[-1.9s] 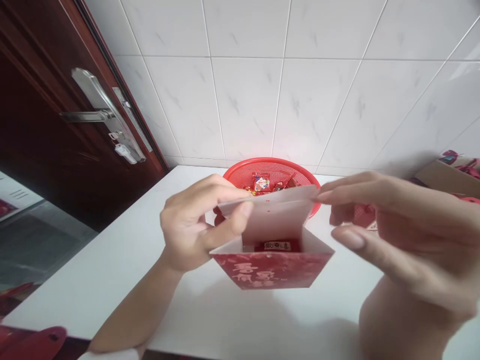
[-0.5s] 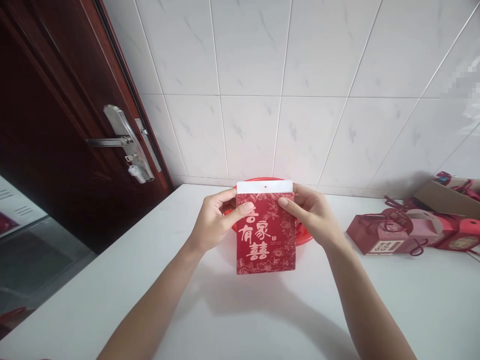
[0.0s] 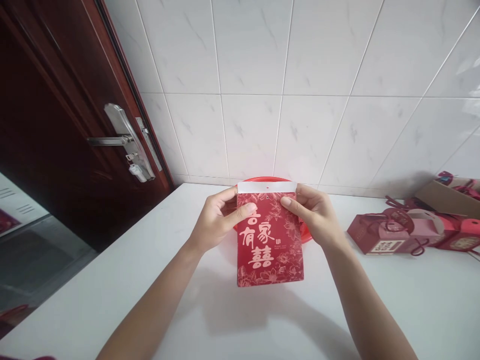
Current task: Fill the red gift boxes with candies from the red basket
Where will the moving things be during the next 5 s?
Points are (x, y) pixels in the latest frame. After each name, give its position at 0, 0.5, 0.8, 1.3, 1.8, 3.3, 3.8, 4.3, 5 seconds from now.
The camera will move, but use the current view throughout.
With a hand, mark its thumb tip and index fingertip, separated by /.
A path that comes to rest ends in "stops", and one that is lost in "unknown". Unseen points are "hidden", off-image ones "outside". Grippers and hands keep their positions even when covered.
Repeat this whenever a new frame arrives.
red floral paper gift bag: (269, 236) (267, 239) (266, 243) (266, 245) (265, 244) (256, 234) (261, 236) stops
left hand: (260, 208)/(257, 204) (260, 206)/(251, 209) (258, 206)/(255, 196) (257, 204)/(254, 195) (258, 209)/(253, 200) (252, 192)/(254, 198) (262, 200)/(257, 206) stops
right hand: (281, 198)/(283, 205) (281, 199)/(287, 210) (279, 199)/(274, 197) (278, 203)/(272, 195) (276, 196)/(271, 196) (270, 198)/(271, 206) (274, 198)/(273, 205) (271, 202)/(274, 213) (274, 201)/(273, 210)

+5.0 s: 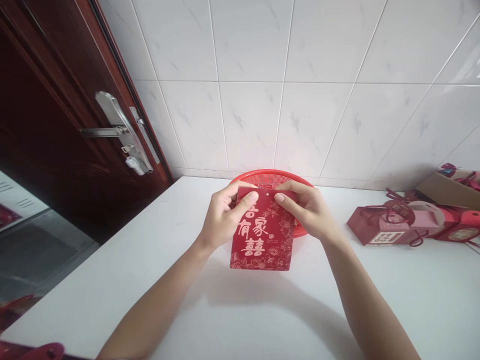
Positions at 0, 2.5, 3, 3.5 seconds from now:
red floral paper gift bag: (263, 229) hidden hidden (478, 241)
left hand: (261, 193)/(260, 198) outside outside outside

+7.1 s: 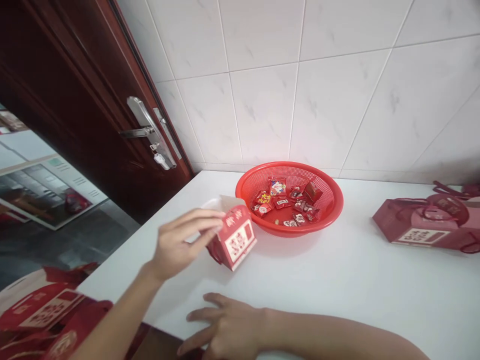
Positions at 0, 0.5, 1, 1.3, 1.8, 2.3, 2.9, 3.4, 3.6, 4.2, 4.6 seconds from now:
open red gift box with cord handles: (231, 235) (255, 254) (251, 252) (258, 271) (272, 263) (280, 272) (280, 268) (281, 264) (276, 262) stops
left hand: (216, 224)/(225, 226) (241, 258)/(255, 259) (248, 228)/(248, 227) (255, 240)/(262, 245) (253, 236)/(272, 236) (258, 248)/(280, 245) (261, 243)/(273, 239) (262, 236)/(271, 235) (263, 232)/(270, 235) (270, 219)/(261, 209) (278, 209)/(280, 203)

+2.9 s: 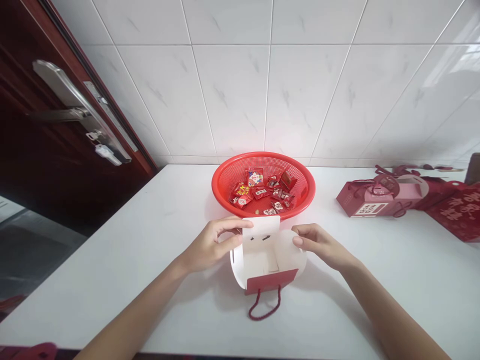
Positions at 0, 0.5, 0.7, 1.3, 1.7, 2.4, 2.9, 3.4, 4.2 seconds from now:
open red gift box with cord handles: (265, 258) (268, 253) (263, 252) (261, 254) (260, 253) (258, 253) stops
left hand: (244, 237)/(255, 231) (244, 229)/(253, 227) (244, 225)/(252, 227) (250, 212)/(240, 202) (257, 200)/(258, 194) (265, 194)/(269, 195) (260, 184)/(260, 184) (254, 210)/(261, 208) (257, 203)/(267, 203)
right hand: (292, 238)/(301, 251) (292, 230)/(302, 250) (295, 224)/(291, 254) (275, 231)/(284, 254) (273, 236)/(283, 256) (270, 241)/(284, 257) stops

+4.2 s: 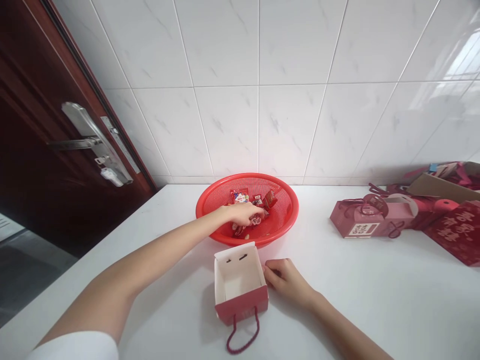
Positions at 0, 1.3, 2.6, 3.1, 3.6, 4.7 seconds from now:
red and white wrapped candies: (257, 215) (256, 206) (252, 197) stops
left hand: (249, 223)/(260, 223) (253, 211)/(252, 213) (248, 200)/(251, 199) (250, 201)/(250, 201) (247, 199)/(249, 206) (254, 205)/(256, 207)
right hand: (261, 268)/(277, 281) (280, 215)/(282, 208) (250, 196)/(252, 200) (247, 200)/(252, 203) (252, 193)/(255, 201) (251, 193)/(259, 205)

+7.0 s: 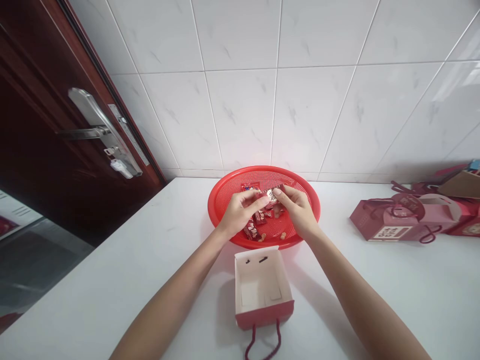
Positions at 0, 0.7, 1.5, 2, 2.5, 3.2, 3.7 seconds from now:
red and white wrapped candies: (271, 196) (270, 193) (269, 199) (269, 197) (275, 188) (274, 187) (278, 184)
left hand: (272, 197)/(271, 204) (265, 192)/(265, 202) (270, 199)/(269, 202) (268, 197)/(267, 192) (253, 215)/(250, 215) (253, 235)/(261, 223) (263, 221)/(253, 220)
right hand: (272, 187)/(277, 202) (260, 207)/(261, 201) (258, 212)/(262, 209) (258, 205)/(261, 204) (269, 196)/(278, 196) (267, 196)/(279, 200) (272, 192)/(279, 194)

